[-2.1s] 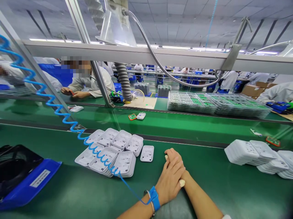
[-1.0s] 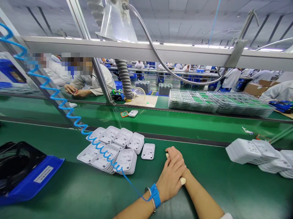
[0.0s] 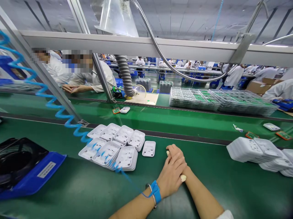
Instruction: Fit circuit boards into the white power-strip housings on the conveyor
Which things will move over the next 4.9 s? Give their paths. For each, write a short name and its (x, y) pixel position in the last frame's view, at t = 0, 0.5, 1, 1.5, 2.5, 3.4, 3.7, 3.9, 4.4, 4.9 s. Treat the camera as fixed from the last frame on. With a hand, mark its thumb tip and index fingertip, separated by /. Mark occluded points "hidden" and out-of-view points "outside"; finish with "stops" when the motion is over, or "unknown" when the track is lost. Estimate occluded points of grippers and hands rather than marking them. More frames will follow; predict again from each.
green circuit board in orange frame: (252, 136) (252, 136) (252, 136) (252, 136) (252, 136) (204, 130) (188, 134) (174, 165) (170, 179) (172, 181)
left hand: (186, 178)/(189, 164) (186, 178)/(189, 165) (185, 178)/(189, 164) (186, 178)/(189, 165) (185, 179)/(189, 165) (179, 175)/(183, 162) (175, 166)/(178, 158) (169, 157)/(171, 158) (167, 159)/(170, 157) (176, 163)/(172, 159)
right hand: (170, 153)/(167, 151) (170, 152)/(167, 151) (170, 153)/(167, 150) (170, 153)/(167, 150) (171, 152)/(167, 151) (204, 130)/(211, 131) (191, 136)/(193, 135) (182, 161)/(183, 161) (184, 156)/(179, 154) (186, 159)/(183, 158)

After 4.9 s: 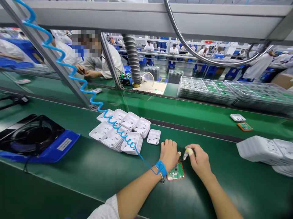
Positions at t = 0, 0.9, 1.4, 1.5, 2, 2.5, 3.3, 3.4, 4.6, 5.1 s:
green circuit board in orange frame: (176, 172) (172, 167) (174, 168) (174, 169) (170, 164) (175, 168) (181, 173) (181, 173) (190, 154) (189, 157)
white plastic housing: (154, 137) (154, 137) (154, 137) (154, 137) (155, 135) (166, 145) (175, 155) stops
left hand: (179, 153)/(176, 149) (177, 151)/(177, 154) (176, 152)/(177, 155) (176, 152)/(177, 156) (160, 141)/(161, 139) (160, 142)/(160, 141) (172, 156)/(176, 143) (174, 155)/(177, 144) (172, 147)/(175, 146) (171, 147)/(174, 146)
right hand: (191, 150)/(188, 149) (183, 154)/(179, 155) (183, 155)/(179, 158) (182, 156)/(179, 158) (187, 148)/(189, 149) (183, 150)/(184, 151) (184, 153)/(177, 148) (184, 153)/(178, 149) (178, 153)/(176, 155) (177, 154)/(174, 156)

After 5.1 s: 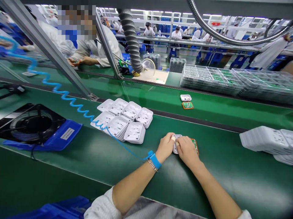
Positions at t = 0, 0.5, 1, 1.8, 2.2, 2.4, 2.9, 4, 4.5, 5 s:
green circuit board in orange frame: (195, 147) (186, 138) (185, 145) (182, 158) (184, 115) (185, 96) stops
white plastic housing: (177, 144) (175, 140) (177, 144) (172, 140) (188, 110) (196, 94) stops
left hand: (174, 137)/(177, 136) (170, 135)/(174, 133) (172, 137)/(177, 133) (173, 136)/(178, 134) (170, 134)/(172, 128) (172, 137)/(175, 131) (178, 144)/(183, 143) stops
right hand: (179, 144)/(177, 145) (178, 145)/(178, 144) (177, 145)/(180, 148) (177, 145)/(175, 139) unknown

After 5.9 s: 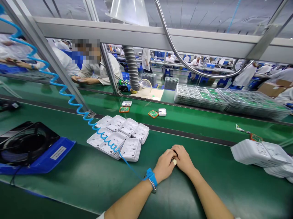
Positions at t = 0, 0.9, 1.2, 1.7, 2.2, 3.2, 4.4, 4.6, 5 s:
green circuit board in orange frame: (256, 138) (256, 138) (256, 138) (256, 138) (256, 138) (168, 135) (168, 150) stops
left hand: (174, 161)/(178, 159) (174, 161)/(178, 159) (174, 161)/(178, 159) (173, 162)/(178, 157) (173, 163)/(179, 158) (164, 152)/(167, 144) (173, 161)/(175, 158) (171, 159)/(175, 154) (171, 160)/(173, 160)
right hand: (175, 154)/(171, 152) (175, 154)/(171, 152) (175, 154)/(171, 152) (176, 154)/(171, 152) (203, 125)/(204, 123) (184, 153)/(181, 151) (178, 162)/(174, 162) (177, 163)/(173, 163) (179, 161)/(175, 161)

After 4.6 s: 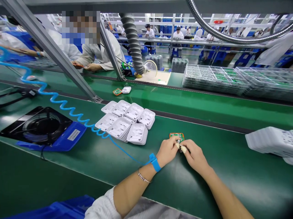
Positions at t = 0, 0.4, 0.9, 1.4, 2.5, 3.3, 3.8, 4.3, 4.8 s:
green circuit board in orange frame: (177, 137) (177, 140) (181, 140) (181, 140) (172, 167) (173, 168) (188, 163) (185, 170) (191, 157)
white plastic housing: (134, 111) (134, 111) (134, 111) (134, 111) (134, 111) (161, 129) (182, 142) (178, 149) (177, 144)
left hand: (178, 144)/(182, 140) (178, 146)/(180, 145) (179, 147)/(181, 147) (179, 148)/(180, 149) (181, 146)/(181, 144) (134, 109)/(137, 107) (176, 143)/(182, 134) (178, 142)/(180, 139) (175, 138)/(177, 136)
right hand: (184, 148)/(180, 148) (186, 147)/(182, 146) (189, 147)/(184, 147) (188, 147)/(184, 149) (187, 143)/(187, 138) (184, 143)/(182, 139) (188, 142)/(186, 139) (183, 145)/(181, 142) (182, 144)/(181, 142)

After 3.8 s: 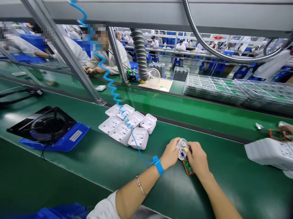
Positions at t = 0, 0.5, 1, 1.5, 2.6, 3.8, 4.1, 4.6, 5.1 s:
green circuit board in orange frame: (189, 166) (187, 172) (192, 159) (197, 150) (189, 145) hidden (184, 108) stops
white plastic housing: (182, 148) (179, 155) (178, 150) (181, 151) (177, 146) (178, 140) (196, 110) stops
left hand: (176, 150)/(183, 141) (178, 148)/(180, 146) (175, 144)/(177, 142) (177, 144)/(179, 142) (174, 142)/(175, 137) (174, 142)/(177, 136) (173, 143)/(177, 138) (149, 123)/(150, 119) (126, 113)/(128, 115)
right hand: (189, 149)/(186, 146) (184, 151)/(181, 149) stops

